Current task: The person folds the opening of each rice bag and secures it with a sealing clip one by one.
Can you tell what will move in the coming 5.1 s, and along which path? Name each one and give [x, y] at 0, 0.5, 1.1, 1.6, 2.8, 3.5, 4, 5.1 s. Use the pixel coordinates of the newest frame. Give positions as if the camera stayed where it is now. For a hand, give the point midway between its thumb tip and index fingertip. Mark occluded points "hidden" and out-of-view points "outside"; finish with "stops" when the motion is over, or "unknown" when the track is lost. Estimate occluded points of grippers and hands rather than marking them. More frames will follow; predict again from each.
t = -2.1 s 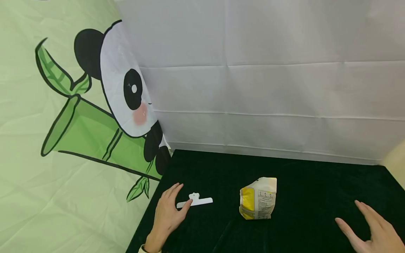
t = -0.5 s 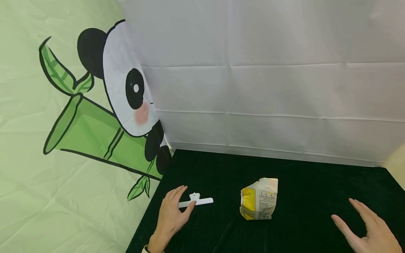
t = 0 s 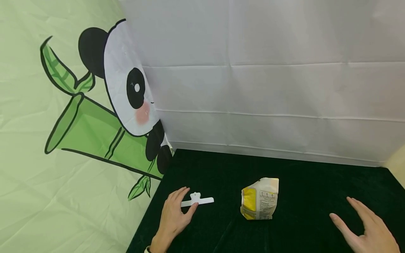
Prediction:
left hand: [188, 195] [191, 196] [194, 197] [196, 198] [198, 199] [200, 200] [204, 201] [207, 200]
right hand: [336, 204] [330, 203] [325, 203] unknown

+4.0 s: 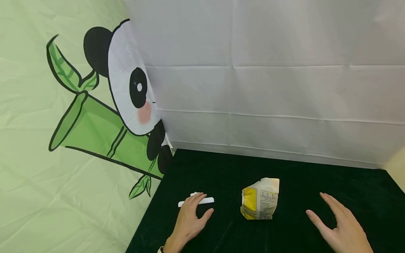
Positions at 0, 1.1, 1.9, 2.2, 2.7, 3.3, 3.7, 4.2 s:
left hand: [205, 200] [208, 200] [210, 200] [210, 199] [214, 199] [218, 198] [220, 198] [222, 196]
right hand: [309, 199] [303, 197] [297, 195] unknown

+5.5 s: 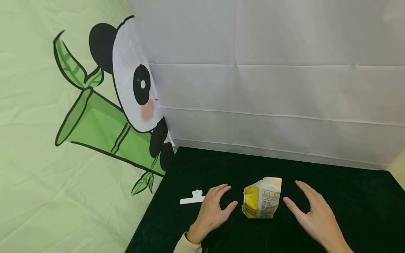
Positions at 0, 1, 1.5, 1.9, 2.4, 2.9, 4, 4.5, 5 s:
left hand: [228, 193] [234, 190] [236, 190] unknown
right hand: [284, 188] [278, 184] [276, 184] [275, 185] unknown

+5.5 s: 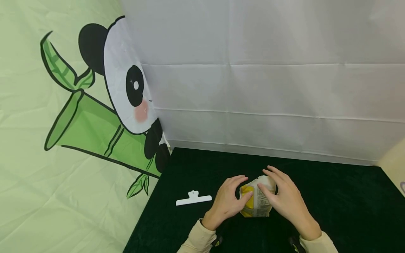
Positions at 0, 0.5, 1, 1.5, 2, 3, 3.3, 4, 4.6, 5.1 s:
left hand: [244, 184] [247, 183] [246, 181] [247, 181] [249, 181] stops

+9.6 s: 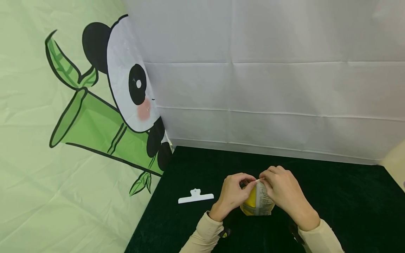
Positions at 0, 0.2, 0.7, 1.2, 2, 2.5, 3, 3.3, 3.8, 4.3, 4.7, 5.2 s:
left hand: [250, 181] [250, 181] [250, 180] [250, 181] [248, 183] [248, 183] [248, 183] [248, 183] [245, 186] [244, 186] [244, 187] [244, 183]

